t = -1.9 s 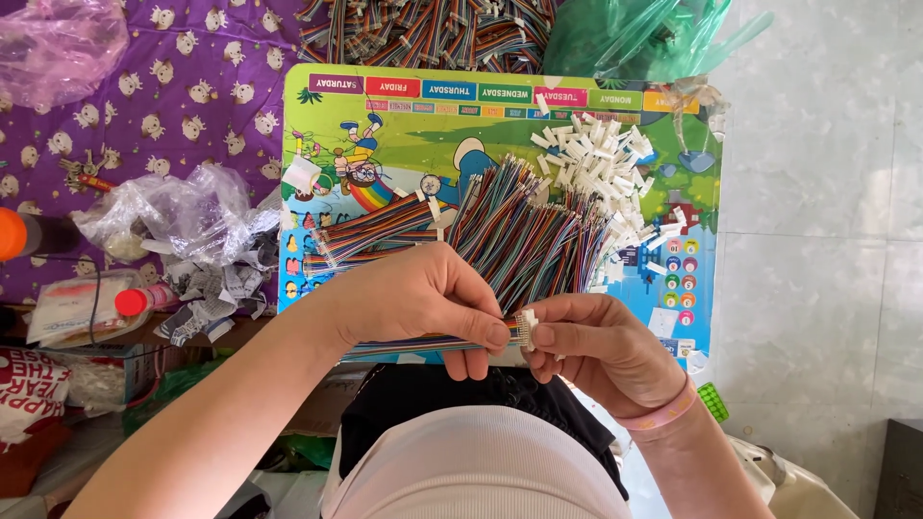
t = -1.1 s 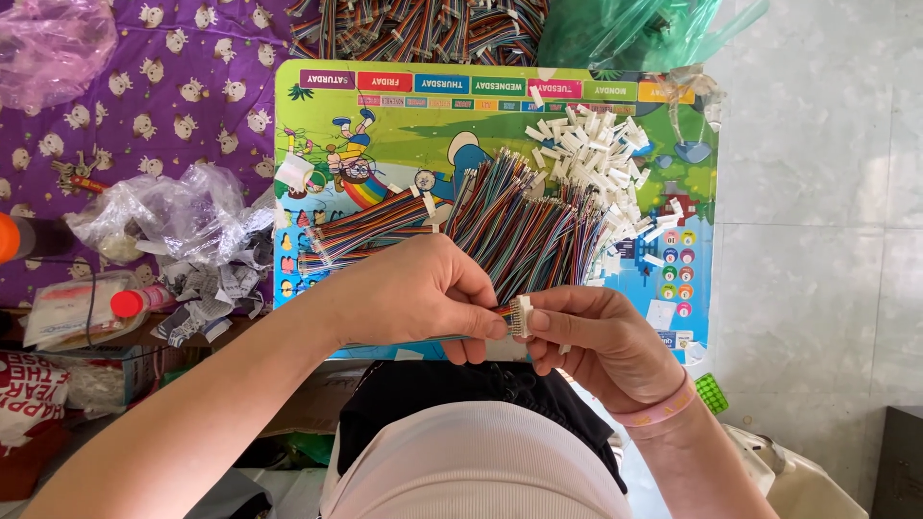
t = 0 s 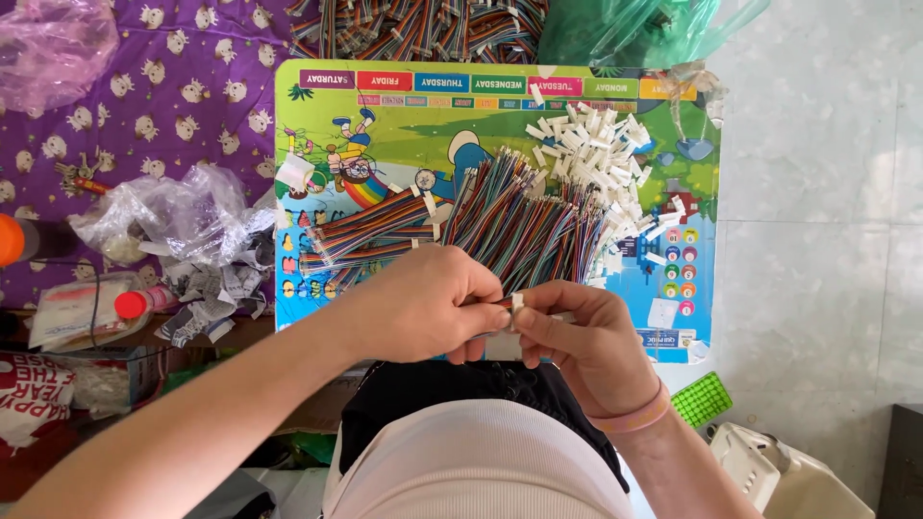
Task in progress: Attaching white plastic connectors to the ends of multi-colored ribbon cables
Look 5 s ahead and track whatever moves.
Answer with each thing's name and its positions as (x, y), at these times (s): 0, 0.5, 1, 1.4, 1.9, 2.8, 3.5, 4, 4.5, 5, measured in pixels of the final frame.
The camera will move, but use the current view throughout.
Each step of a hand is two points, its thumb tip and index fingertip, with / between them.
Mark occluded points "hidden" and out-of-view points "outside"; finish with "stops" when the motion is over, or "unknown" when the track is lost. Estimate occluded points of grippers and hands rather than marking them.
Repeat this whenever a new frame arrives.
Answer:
multi-colored ribbon cable: (425, 323) (419, 307) (413, 305) (361, 259) stops
white plastic connector: (516, 310) (517, 296) (505, 302) (469, 273) (425, 235) stops
multi-colored ribbon cable: hidden hidden hidden hidden (518, 235) (471, 290) (468, 345) (437, 328) (431, 363) (430, 359)
white plastic connector: hidden hidden hidden hidden hidden hidden hidden (523, 291) (534, 327) (503, 324)
left hand: (503, 320)/(478, 347) (494, 305)/(478, 333) (502, 315)/(476, 323) (470, 264)/(454, 249) (512, 312)/(513, 279) (511, 234)/(522, 238) (526, 306)/(532, 307) (493, 293)/(503, 303) (501, 355)/(503, 366) (505, 359)/(511, 372)
right hand: (519, 318)/(516, 311) (520, 303)/(516, 296) (507, 307)/(500, 302) (557, 265)/(541, 265) (515, 286)/(498, 287) (526, 343)/(506, 348) (525, 262)/(503, 273) (532, 297)/(512, 257) (506, 347)/(494, 298) (513, 328)/(493, 322)

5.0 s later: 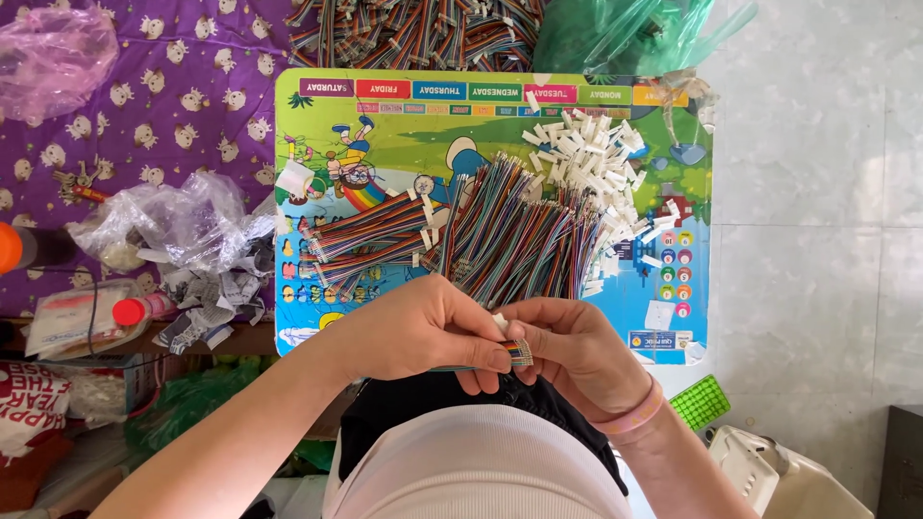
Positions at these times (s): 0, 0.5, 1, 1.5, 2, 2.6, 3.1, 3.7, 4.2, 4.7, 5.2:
multi-colored ribbon cable: (433, 360) (419, 347) (414, 345) (424, 340) (419, 349) (427, 343) (418, 333) (416, 320) (410, 324) (399, 310) (357, 246)
white plastic connector: (503, 326) (515, 328) (513, 328) (516, 331) (512, 332) (515, 322) (504, 319) (505, 310) (493, 314) (476, 297) (410, 220)
left hand: (506, 359)/(513, 372) (493, 344)/(485, 364) (493, 344)/(482, 361) (490, 342)/(495, 351) (489, 346)/(490, 362) (498, 339)/(489, 362) (494, 335)/(485, 367) (489, 326)/(463, 337) (481, 323)/(460, 344) (470, 313)/(460, 330) (480, 308)/(465, 301)
right hand: (514, 329)/(493, 324) (527, 335)/(510, 323) (527, 335)/(513, 320) (517, 338)/(510, 321) (514, 341)/(507, 330) (519, 330)/(515, 322) (503, 327)/(502, 318) (504, 315)/(503, 308) (492, 320)/(487, 312) (497, 312)/(495, 309) (571, 266)/(552, 269)

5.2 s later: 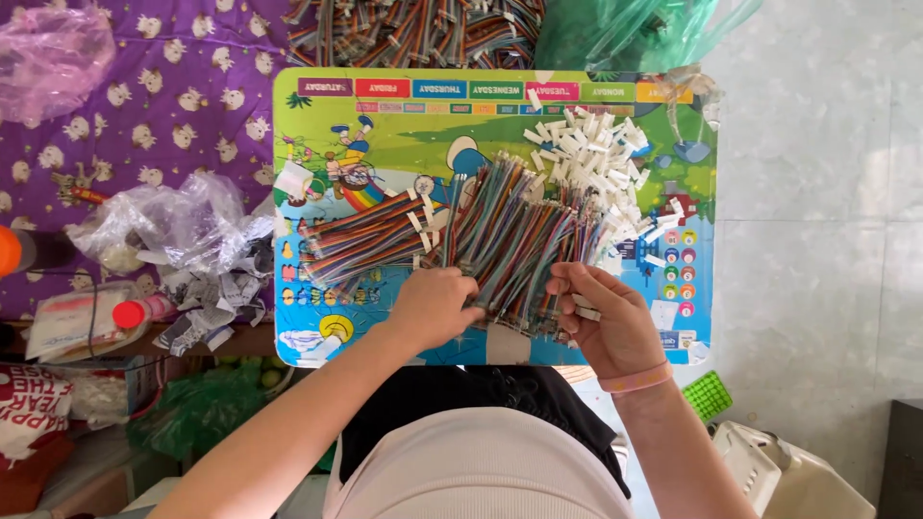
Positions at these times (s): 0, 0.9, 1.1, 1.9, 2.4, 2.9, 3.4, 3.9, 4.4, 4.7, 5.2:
multi-colored ribbon cable: (453, 228) (486, 233) (525, 226) (478, 243) (482, 281) (478, 339) (476, 344) (445, 318) (443, 369) (435, 368) (418, 354)
white plastic connector: hidden hidden hidden hidden hidden hidden hidden (542, 290) (508, 317) (508, 326) (521, 338)
left hand: (483, 309)/(467, 301) (507, 292)/(500, 311) (528, 320)/(534, 301) (498, 253)/(513, 257) (486, 211)/(503, 221) (525, 297)/(519, 314) (525, 302)/(529, 313) (483, 269)/(494, 282) (515, 349)/(513, 362) (512, 354)/(504, 367) (503, 354)/(496, 364)
right hand: (575, 267)/(556, 270) (520, 312)/(493, 333) (518, 317)/(509, 347) (502, 340)/(529, 379) (503, 365)/(483, 381) (532, 259)/(511, 268) (534, 270)/(513, 281) (547, 294)/(523, 252) (524, 311)/(506, 311) (517, 340)/(503, 330) (527, 347)/(514, 326)

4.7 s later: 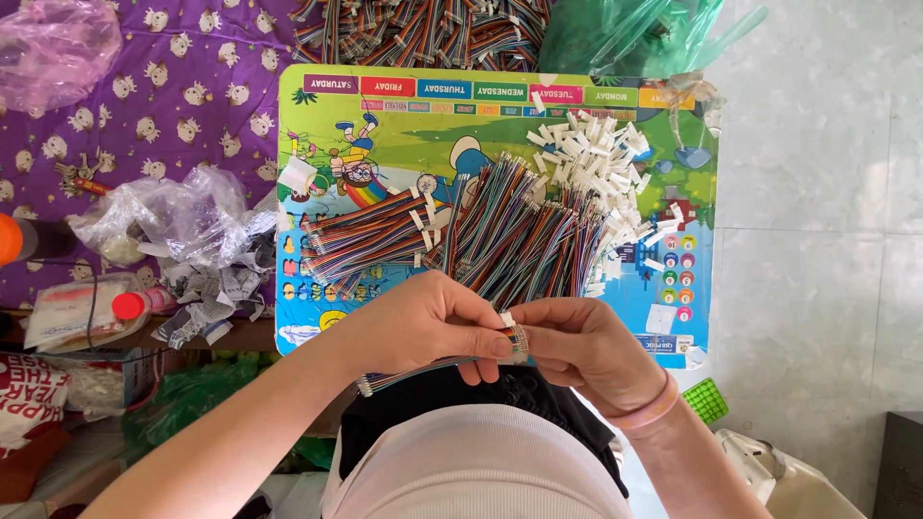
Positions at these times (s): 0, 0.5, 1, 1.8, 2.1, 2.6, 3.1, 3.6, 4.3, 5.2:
multi-colored ribbon cable: (437, 363) (422, 348) (419, 349) (426, 344) (418, 337) (429, 314) (427, 323) (380, 198) stops
white plastic connector: (511, 324) (524, 335) (519, 333) (519, 326) (507, 325) (521, 304) (515, 313) (441, 163) stops
multi-colored ribbon cable: hidden hidden hidden hidden hidden hidden hidden hidden (519, 233) (499, 247)
left hand: (514, 351)/(506, 364) (506, 351)/(498, 361) (500, 345)/(499, 353) (492, 340)/(489, 364) (491, 339)/(462, 363) (500, 314)/(482, 339) (493, 314)/(496, 346) (481, 290)/(458, 280) (525, 279)/(531, 285) (512, 241)/(528, 244)
right hand: (518, 339)/(505, 328) (528, 346)/(516, 325) (529, 342)/(512, 324) (515, 332)/(512, 322) (505, 331)/(504, 327) (520, 311)/(519, 305) (510, 319)/(510, 308) (568, 267)/(549, 269) (518, 300)/(498, 318) (509, 336)/(517, 364)

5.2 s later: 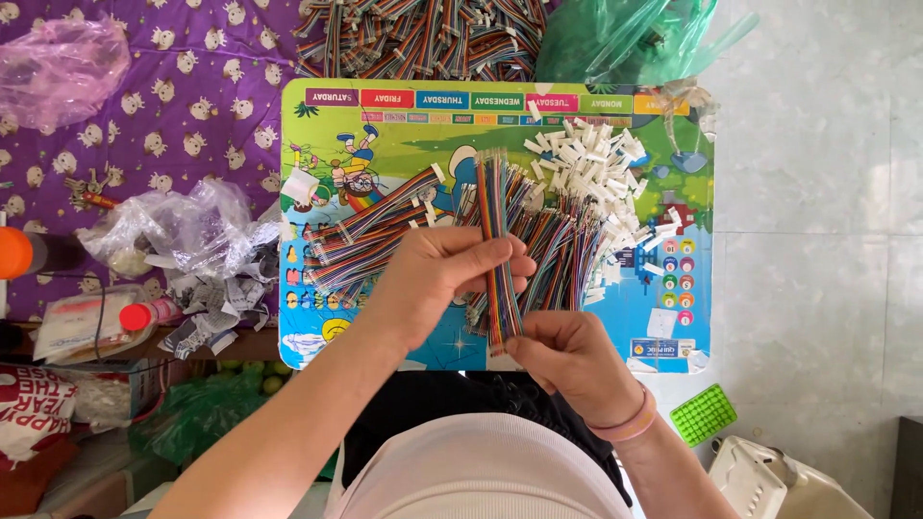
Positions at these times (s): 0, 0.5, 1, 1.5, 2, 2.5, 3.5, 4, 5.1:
multi-colored ribbon cable: (498, 254) (487, 324) (477, 341) (450, 325) (445, 336) (447, 318) (451, 377) (441, 366) (422, 359)
white plastic connector: hidden hidden hidden (528, 316) hidden hidden (512, 318) (513, 337) (523, 344)
left hand: (509, 248)/(525, 251) (540, 281)/(533, 301) (531, 295)/(535, 311) (500, 275)/(506, 293) (511, 323)/(509, 339) (489, 277)/(501, 291) (510, 350)/(520, 359) (508, 351)/(509, 368) (503, 359)/(489, 374)
right hand: (509, 342)/(517, 369) (549, 250)/(527, 261) (534, 259)/(516, 263) (539, 308)/(514, 245) (560, 325)/(515, 251) (523, 300)/(510, 244) (522, 306)/(513, 298) (524, 345)/(505, 330) (531, 351)/(517, 341)

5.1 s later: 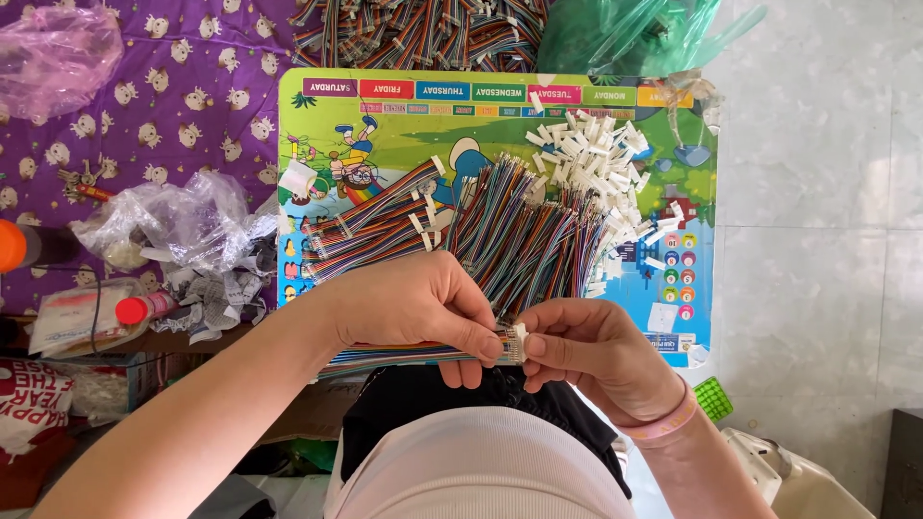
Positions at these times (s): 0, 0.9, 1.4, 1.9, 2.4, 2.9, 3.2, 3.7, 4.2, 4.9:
multi-colored ribbon cable: (418, 355) (421, 349) (421, 348) (436, 333) (437, 318) (438, 302) (430, 310) (365, 259) (387, 235) (387, 235)
white plastic connector: (521, 339) (520, 333) (520, 324) (530, 309) (525, 312) (527, 290) (510, 296) (426, 241) (453, 209) (453, 209)
handful of white plastic connectors: hidden hidden hidden hidden hidden hidden hidden hidden (602, 177) (595, 272)
left hand: (501, 355)/(486, 370) (505, 350)/(489, 363) (504, 342)/(487, 361) (512, 330)/(508, 349) (503, 331)/(474, 355) (507, 301)/(489, 324) (488, 303)/(479, 327) (393, 275)/(385, 261) (439, 274)/(440, 269) (464, 286)/(474, 264)
right hand: (529, 346)/(515, 336) (529, 340)/(520, 327) (521, 333)/(515, 327) (530, 322)/(525, 316) (520, 327)/(518, 324) (525, 303)/(522, 300) (502, 306)/(498, 300) (571, 163)/(600, 134) (581, 160)/(598, 167) (592, 226)/(575, 211)

